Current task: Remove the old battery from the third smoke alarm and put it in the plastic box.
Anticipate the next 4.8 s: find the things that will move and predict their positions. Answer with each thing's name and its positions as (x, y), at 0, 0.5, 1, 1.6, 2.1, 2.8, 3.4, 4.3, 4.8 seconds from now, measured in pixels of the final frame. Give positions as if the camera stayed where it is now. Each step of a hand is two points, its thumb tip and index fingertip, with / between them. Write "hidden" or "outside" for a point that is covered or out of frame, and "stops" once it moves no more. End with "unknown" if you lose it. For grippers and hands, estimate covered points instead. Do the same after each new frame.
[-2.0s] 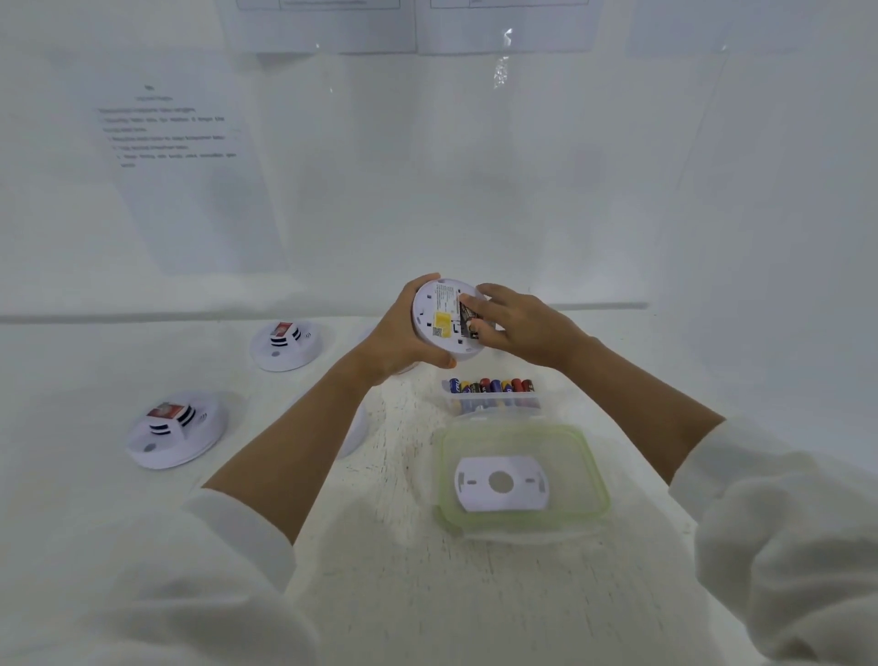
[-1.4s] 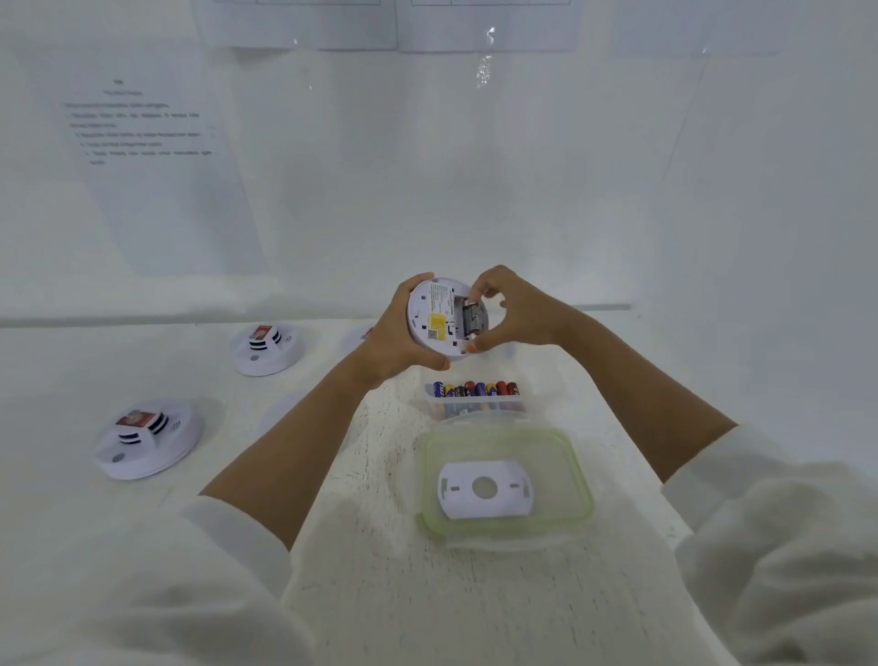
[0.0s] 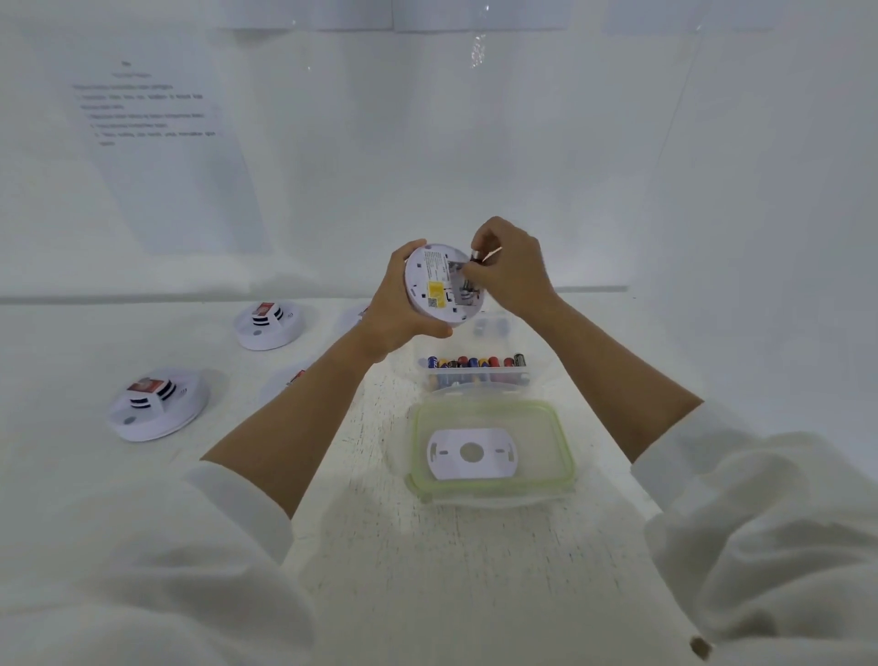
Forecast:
white round smoke alarm: (443, 284) (435, 273) (431, 266) (428, 270) (432, 276) (425, 276) (434, 273) (418, 294) (382, 379)
small black battery: (476, 260) (500, 309) hidden hidden (499, 308) (499, 308) hidden hidden hidden
left hand: (452, 338)/(429, 255) (441, 324)/(421, 246) (435, 311)/(416, 241) (441, 320)/(417, 245) (443, 328)/(421, 248) (429, 327)/(410, 251) (436, 321)/(421, 249) (432, 352)/(408, 262) (387, 451)/(374, 340)
right hand: (470, 266)/(476, 253) (509, 310)/(507, 304) (474, 311)/(478, 304) (439, 274)/(444, 263) (448, 282)/(446, 264) (491, 273)/(485, 273) (488, 305)/(484, 295) (444, 282)/(438, 274) (448, 425)/(448, 385)

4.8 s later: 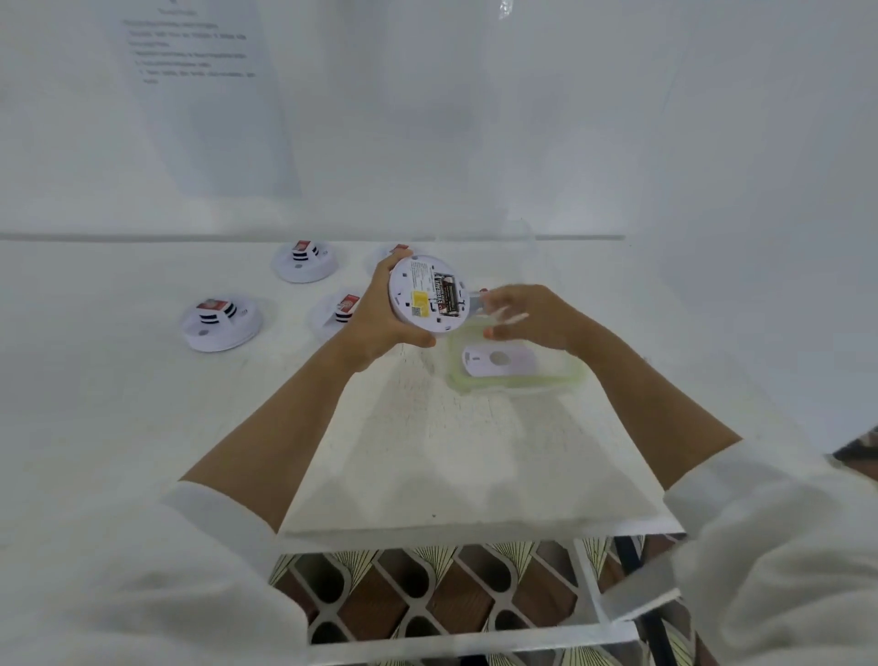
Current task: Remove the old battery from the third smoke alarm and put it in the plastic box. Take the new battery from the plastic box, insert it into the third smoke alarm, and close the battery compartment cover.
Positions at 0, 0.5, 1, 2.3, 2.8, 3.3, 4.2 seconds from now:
white round smoke alarm: (429, 294) (428, 311) (433, 283) (444, 222) (394, 210) (272, 217) (206, 248)
white battery cover plate: (498, 358) (499, 351) (503, 296) (446, 222) (405, 207) hidden hidden
left hand: (436, 349)/(420, 263) (431, 366)/(418, 276) (436, 336)/(423, 252) (460, 260)/(433, 195) (425, 246)/(388, 169) (269, 249)/(257, 201) (196, 264)/(189, 227)
right hand: (483, 333)/(480, 303) (501, 366)/(496, 335) (509, 315)/(508, 276) (442, 240)/(433, 197) (386, 210)/(394, 184) (287, 211)/(296, 195) (193, 269)/(239, 238)

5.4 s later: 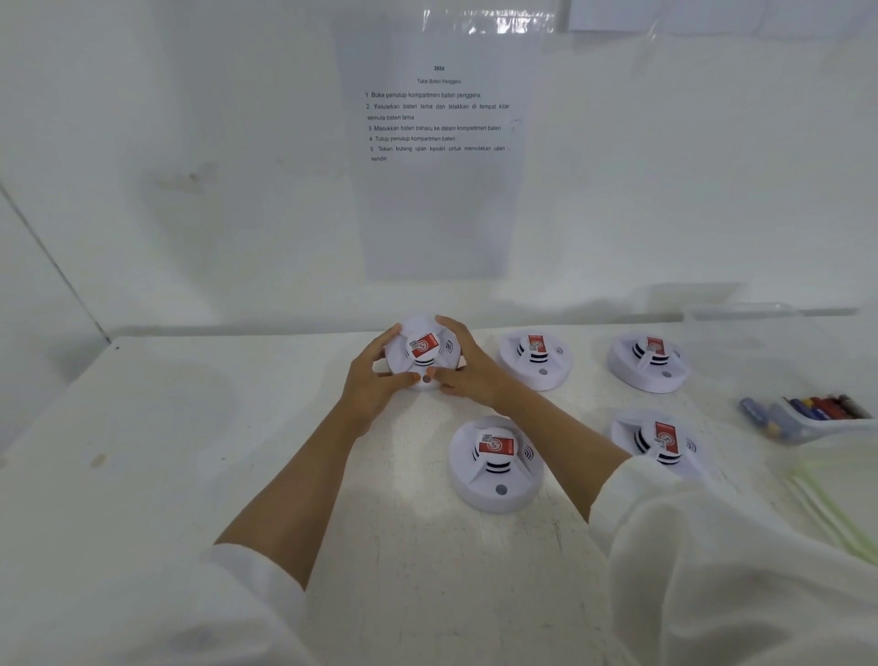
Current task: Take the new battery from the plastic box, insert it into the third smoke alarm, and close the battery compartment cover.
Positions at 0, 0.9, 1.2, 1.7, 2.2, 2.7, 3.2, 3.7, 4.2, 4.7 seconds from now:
left hand: (420, 374)/(402, 327) (407, 369)/(400, 332) (406, 368)/(398, 334) (406, 371)/(398, 334) stops
right hand: (428, 372)/(437, 323) (429, 367)/(426, 333) stops

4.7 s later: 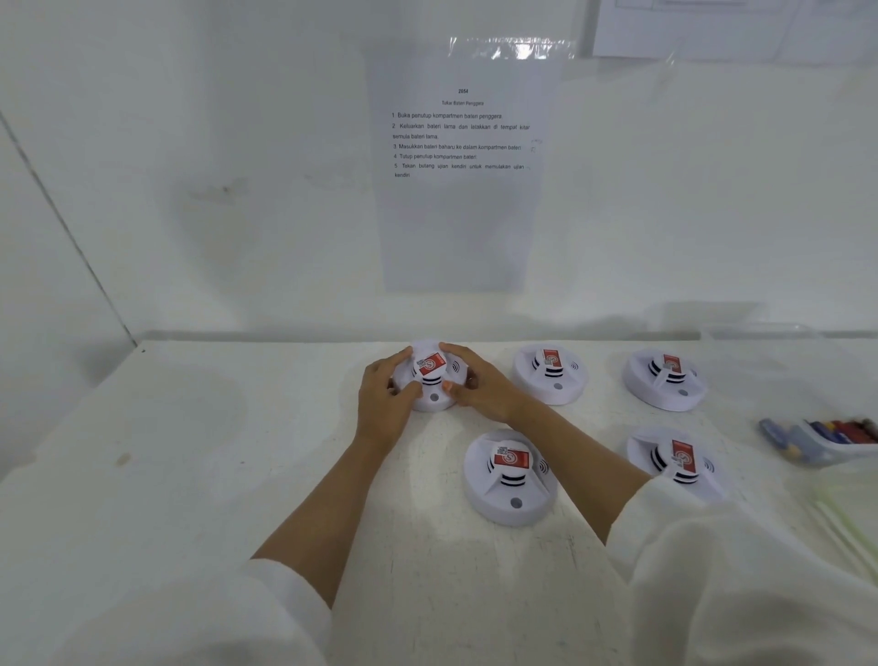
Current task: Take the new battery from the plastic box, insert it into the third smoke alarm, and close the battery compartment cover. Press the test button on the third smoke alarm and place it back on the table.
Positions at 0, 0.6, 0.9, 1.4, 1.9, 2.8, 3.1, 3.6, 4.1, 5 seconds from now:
clear green-rimmed lid: (856, 518) (856, 518) (856, 518) (856, 518) (856, 518) (856, 518) (846, 512) outside (790, 337) (732, 338)
left hand: (418, 385)/(412, 352) (419, 387)/(414, 365) (429, 375)/(416, 362) (467, 374)/(462, 352) (599, 410)/(573, 414) (816, 534)/(842, 508) (817, 535)/(829, 524) (877, 480)/outside (796, 347)/(719, 333) (727, 341)/(674, 326)
right hand: (441, 384)/(439, 349) (439, 383)/(441, 354) (449, 375)/(449, 354) (495, 373)/(489, 349) (620, 410)/(609, 405) outside outside outside outside (813, 330)/(805, 323)

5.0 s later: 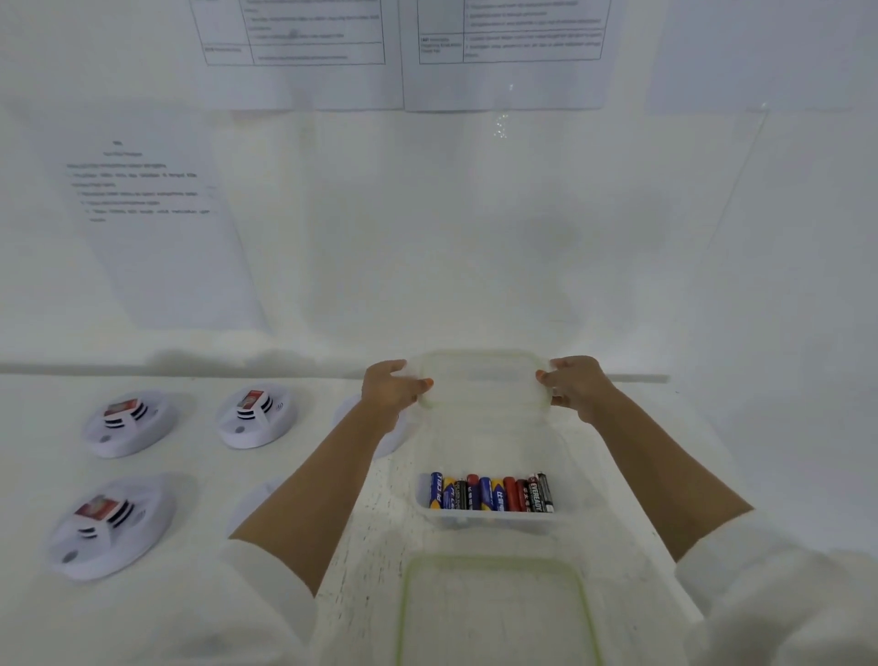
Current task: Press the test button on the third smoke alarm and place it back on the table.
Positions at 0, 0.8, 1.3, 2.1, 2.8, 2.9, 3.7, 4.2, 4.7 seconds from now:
left hand: (433, 386)/(406, 367) (428, 383)/(415, 385) (450, 360)/(443, 332) (468, 346)/(459, 332) (461, 418)/(471, 367) (462, 417)/(472, 366) (472, 411)/(463, 386) (411, 573)/(434, 537) (384, 632)/(404, 605)
right hand: (536, 376)/(550, 367) (534, 375)/(549, 364) (508, 355)/(498, 330) (482, 347)/(483, 331) (509, 421)/(489, 367) (511, 417)/(489, 366) (521, 423)/(508, 399) (612, 593)/(551, 550) (614, 659)/(594, 637)

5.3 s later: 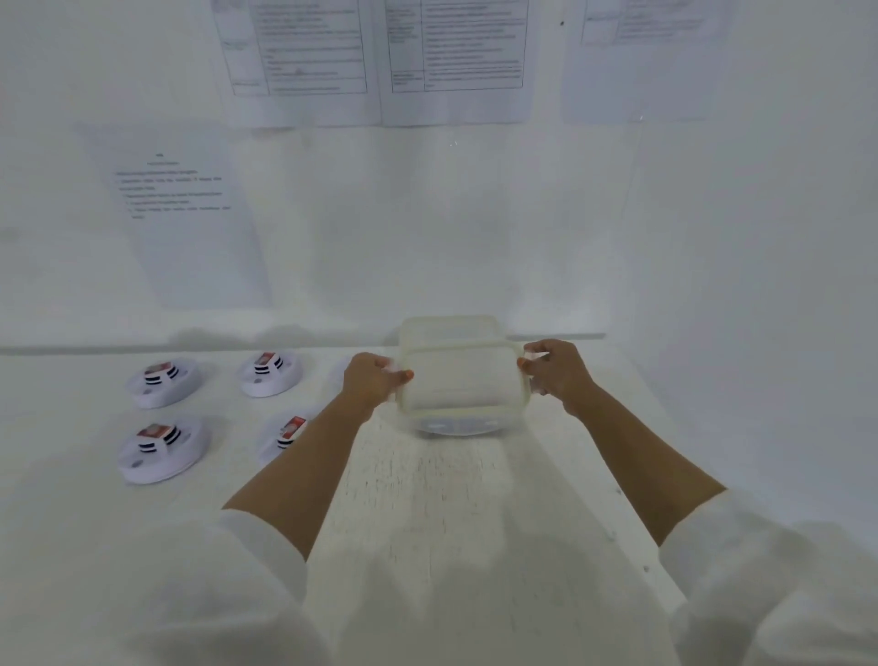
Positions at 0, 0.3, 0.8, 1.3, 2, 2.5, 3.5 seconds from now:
left hand: (411, 373)/(399, 371) (412, 382)/(403, 375) (413, 385)/(395, 374) (428, 364)/(421, 350) (450, 364)/(441, 344) (456, 427)/(450, 369) (448, 419)/(443, 356)
right hand: (520, 361)/(524, 354) (515, 376)/(509, 372) (515, 379)/(515, 383) (487, 365)/(482, 350) (466, 362)/(470, 349) (481, 426)/(463, 376) (475, 420)/(464, 365)

